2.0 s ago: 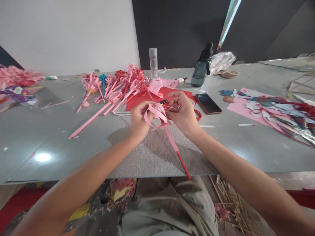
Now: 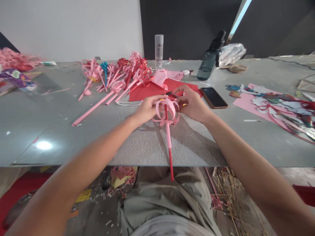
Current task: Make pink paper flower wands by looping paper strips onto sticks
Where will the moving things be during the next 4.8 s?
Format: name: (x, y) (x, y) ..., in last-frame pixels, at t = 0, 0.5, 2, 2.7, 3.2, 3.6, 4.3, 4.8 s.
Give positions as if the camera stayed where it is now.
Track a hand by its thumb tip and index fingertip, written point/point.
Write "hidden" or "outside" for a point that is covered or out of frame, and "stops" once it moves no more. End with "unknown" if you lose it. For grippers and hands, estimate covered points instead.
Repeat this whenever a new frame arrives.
left hand: (169, 108)/(169, 98) (168, 108)/(169, 98) (173, 108)/(174, 104) (168, 108)/(172, 99) (168, 106)/(172, 102) (168, 107)/(171, 103) (171, 102)/(167, 92) (170, 96)/(163, 93)
right hand: (175, 111)/(175, 95) (173, 110)/(178, 93) (171, 108)/(173, 94) (169, 107)/(174, 97) (168, 105)/(171, 99) (168, 104)/(170, 105) (170, 103)/(170, 104) (172, 101)/(171, 104)

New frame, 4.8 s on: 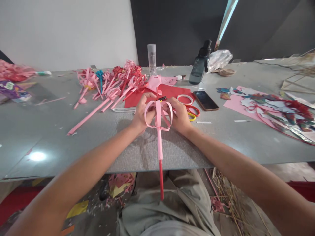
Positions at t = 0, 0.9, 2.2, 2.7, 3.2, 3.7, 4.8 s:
left hand: (162, 102)/(156, 100) (157, 103)/(152, 93) (153, 107)/(152, 104) (153, 107)/(152, 104) (154, 106)/(154, 104) (147, 104)/(149, 102) (158, 105)/(155, 101)
right hand: (165, 107)/(164, 110) (173, 103)/(172, 104) (170, 107)/(169, 104) (169, 107)/(170, 103) (165, 109)/(168, 102) (165, 111)/(166, 104) (160, 113)/(161, 110)

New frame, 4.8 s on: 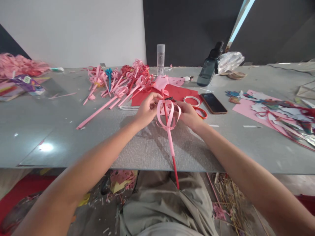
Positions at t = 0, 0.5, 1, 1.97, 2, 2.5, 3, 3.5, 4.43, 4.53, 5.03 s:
pink paper flower wand with red stick: (169, 131) (165, 134) (165, 134) (161, 135) (161, 135) (159, 135) (132, 111) (109, 89) (106, 72) (115, 65) (200, 69)
curled pink paper sheet with cut-outs: (161, 83) (161, 83) (161, 83) (161, 83) (161, 83) (161, 83) (30, 125) (79, 117) (53, 101) (49, 99) (168, 74)
left hand: (166, 105)/(163, 101) (165, 107)/(163, 109) (166, 108)/(165, 108) (165, 108)/(164, 107) (165, 108)/(164, 107) (168, 113)/(169, 111) (72, 116)/(69, 117) (89, 118)/(92, 113) unknown
right hand: (168, 113)/(168, 110) (179, 105)/(175, 100) (184, 110)/(177, 101) (170, 114)/(180, 103) (171, 114)/(181, 102) (171, 116)/(178, 103) (171, 118)/(158, 108) (139, 95)/(133, 95) (141, 79)/(139, 80) (154, 75)/(151, 77) (219, 86)/(217, 89)

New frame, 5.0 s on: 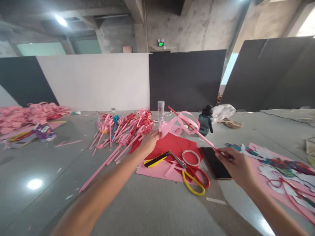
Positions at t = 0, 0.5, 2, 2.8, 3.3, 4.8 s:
pink paper flower wand with red stick: (195, 130) (195, 138) (181, 144) (151, 180) (150, 181) (148, 186)
curled pink paper sheet with cut-outs: (166, 129) (160, 133) (156, 138) stops
left hand: (154, 138)/(162, 135) (153, 140)/(153, 138) (145, 149)/(147, 144) (143, 161)/(144, 155) (142, 154)/(143, 154) (145, 162)/(143, 155)
right hand: (216, 152)/(215, 153) (214, 160)/(212, 161) (204, 167)/(203, 168) (165, 235)/(169, 230) outside/(173, 224) outside

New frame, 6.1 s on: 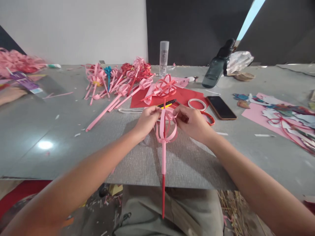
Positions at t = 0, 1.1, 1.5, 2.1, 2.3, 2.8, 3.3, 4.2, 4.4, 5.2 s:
pink paper flower wand with red stick: (164, 142) (165, 144) (164, 143) (168, 141) (171, 140) (172, 142) (175, 143) (172, 145) (180, 143) (176, 146)
left hand: (164, 112)/(165, 115) (167, 114)/(168, 113) (167, 114)/(171, 113) (168, 115)/(173, 111) (168, 116)/(170, 110) (168, 115)/(164, 113) (171, 116)/(171, 112) (176, 116)/(177, 114) stops
right hand: (177, 120)/(175, 118) (173, 118)/(167, 117) (172, 126)/(168, 130) (174, 119)/(174, 125) (176, 123)/(172, 122) (177, 119)/(172, 117) (177, 117)/(179, 118) (175, 119)/(179, 114) (175, 118)/(180, 112) (181, 120)/(178, 110)

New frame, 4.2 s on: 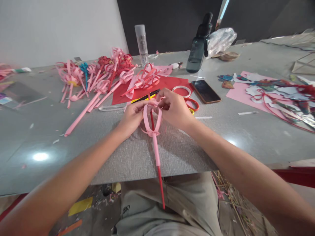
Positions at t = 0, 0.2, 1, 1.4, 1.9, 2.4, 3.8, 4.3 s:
pink paper flower wand with red stick: (155, 136) (162, 133) (159, 137) (160, 136) (160, 137) (159, 137) (160, 135) (161, 134)
right hand: (155, 109)/(158, 103) (154, 109)/(159, 102) (162, 110)/(157, 100) (163, 110)/(159, 96) (161, 109)/(159, 95) (160, 110)/(157, 93) (156, 107)/(156, 97) (155, 105)/(156, 107)

